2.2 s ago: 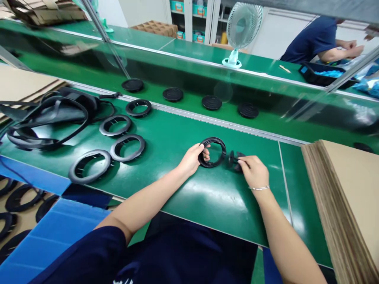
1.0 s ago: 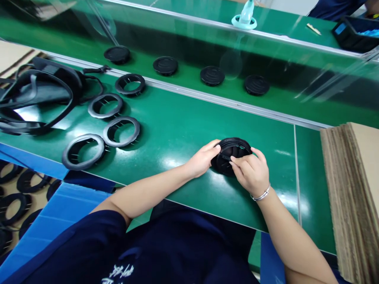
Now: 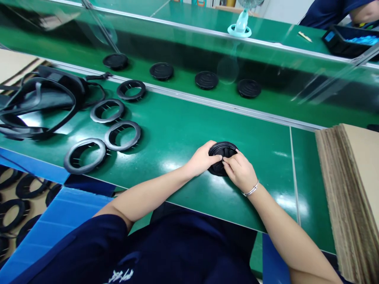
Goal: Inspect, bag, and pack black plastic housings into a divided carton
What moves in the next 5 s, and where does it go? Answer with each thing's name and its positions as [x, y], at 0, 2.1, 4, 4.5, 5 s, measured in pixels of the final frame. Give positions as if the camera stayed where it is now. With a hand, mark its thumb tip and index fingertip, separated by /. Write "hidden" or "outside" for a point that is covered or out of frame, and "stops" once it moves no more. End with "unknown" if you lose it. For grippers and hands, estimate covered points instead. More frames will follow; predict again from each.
black plastic ring housing: [223, 158] hidden [261, 93] stops
black plastic ring housing: [131, 90] [131, 90] [233, 143] [224, 140] [219, 141]
black ribbed plastic disc: [223, 159] hidden [261, 92] stops
right hand: [225, 163]/[223, 161] [110, 223]/[105, 231] unknown

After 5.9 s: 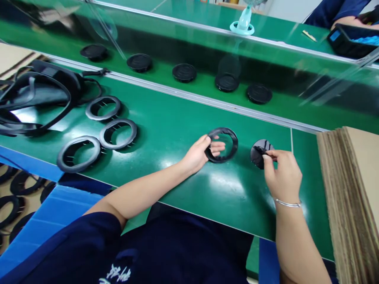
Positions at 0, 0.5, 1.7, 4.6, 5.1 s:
black plastic ring housing: [221, 145] [238, 157] [230, 166] [227, 163] [221, 162]
black ribbed plastic disc: [262, 154] hidden [238, 165] [274, 159] [274, 159]
left hand: [212, 136]/[217, 138] [227, 157]/[235, 157] [230, 156]/[231, 155] [217, 142]/[220, 133] [220, 149]/[221, 144]
right hand: [259, 157]/[260, 155] [247, 162]/[246, 145] [246, 168]/[242, 165] [260, 164]/[257, 153] [236, 157]/[234, 157]

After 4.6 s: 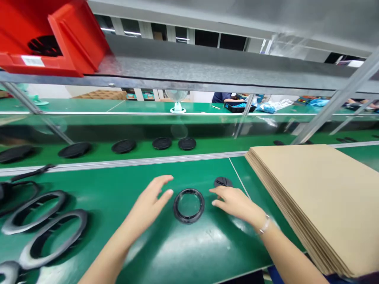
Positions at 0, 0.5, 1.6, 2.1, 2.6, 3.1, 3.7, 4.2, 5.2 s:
black plastic ring housing: [189, 205] [189, 208] [187, 194] [194, 199] [195, 199] [194, 199] [190, 206] [194, 205] [204, 142]
black ribbed plastic disc: [223, 184] [223, 184] [206, 189] [192, 200] [193, 200] [194, 201] [190, 207] [194, 206] [204, 142]
left hand: [174, 191]/[176, 182] [183, 195]/[184, 190] [178, 187]/[182, 188] [183, 192]/[188, 191] [183, 192]/[188, 191] [182, 192]/[188, 192] [186, 202]/[186, 195] [189, 202]/[187, 194] [187, 205]/[191, 201]
right hand: [213, 193]/[209, 185] [200, 196]/[199, 197] [208, 189]/[206, 188] [194, 202]/[194, 203] [194, 201]/[195, 204] [194, 203]/[193, 203] [192, 205]/[190, 203] [194, 196]/[196, 197] [203, 144]/[203, 139]

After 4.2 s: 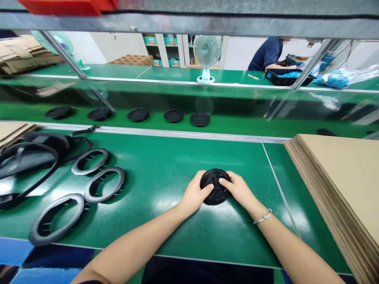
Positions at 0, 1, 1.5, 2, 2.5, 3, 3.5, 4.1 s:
black plastic ring housing: [215, 186] [233, 120] [226, 121] stops
black plastic ring housing: [105, 185] [105, 185] [105, 185] [105, 185] [105, 185] [166, 166] [215, 174] [195, 160]
black plastic ring housing: [57, 219] [57, 219] [57, 219] [57, 219] [57, 219] [57, 219] [50, 223] [100, 182]
black ribbed plastic disc: [215, 187] [233, 120] [226, 121] stops
black ribbed plastic disc: hidden [326, 127] [287, 142] [246, 157] [204, 173] stops
right hand: [218, 180]/[219, 180] [233, 123]/[234, 117] unknown

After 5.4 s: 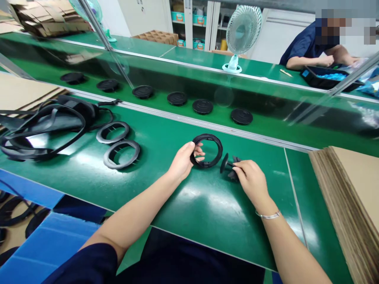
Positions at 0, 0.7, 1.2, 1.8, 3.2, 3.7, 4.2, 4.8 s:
black plastic ring housing: [206, 151] [224, 171] [223, 172] [218, 171] [251, 119] stops
black plastic ring housing: [122, 155] [122, 155] [122, 155] [122, 155] [122, 155] [122, 155] [122, 155] [129, 151]
black ribbed plastic disc: [230, 166] [223, 175] [222, 174] [218, 172] [251, 118] stops
black ribbed plastic disc: hidden hidden hidden hidden outside outside [353, 123] [215, 166]
left hand: [198, 141]/[201, 146] [217, 158]/[218, 164] [216, 160]/[219, 163] [215, 170]/[216, 162] [220, 193]/[228, 187] unknown
right hand: [232, 168]/[231, 167] [225, 180]/[221, 177] [224, 177]/[222, 175] [223, 172]/[223, 166] [241, 162]/[235, 155] outside [352, 128]/[349, 129] [231, 171]/[224, 161]

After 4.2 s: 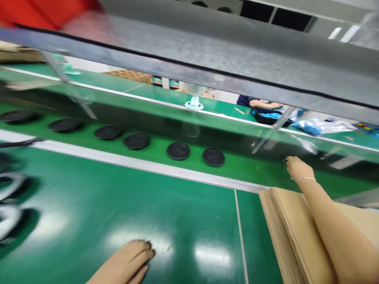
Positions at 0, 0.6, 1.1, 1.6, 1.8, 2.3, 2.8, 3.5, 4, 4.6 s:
black plastic ring housing: [5, 222] [28, 212] [146, 221] [148, 187] [157, 201] [152, 258] [151, 211] [164, 239] [162, 241] [161, 244]
black ribbed plastic disc: [285, 162] [147, 228] [147, 228] [98, 279] outside outside outside hidden hidden outside
right hand: [288, 165]/[286, 165] [157, 240]/[155, 221] unknown

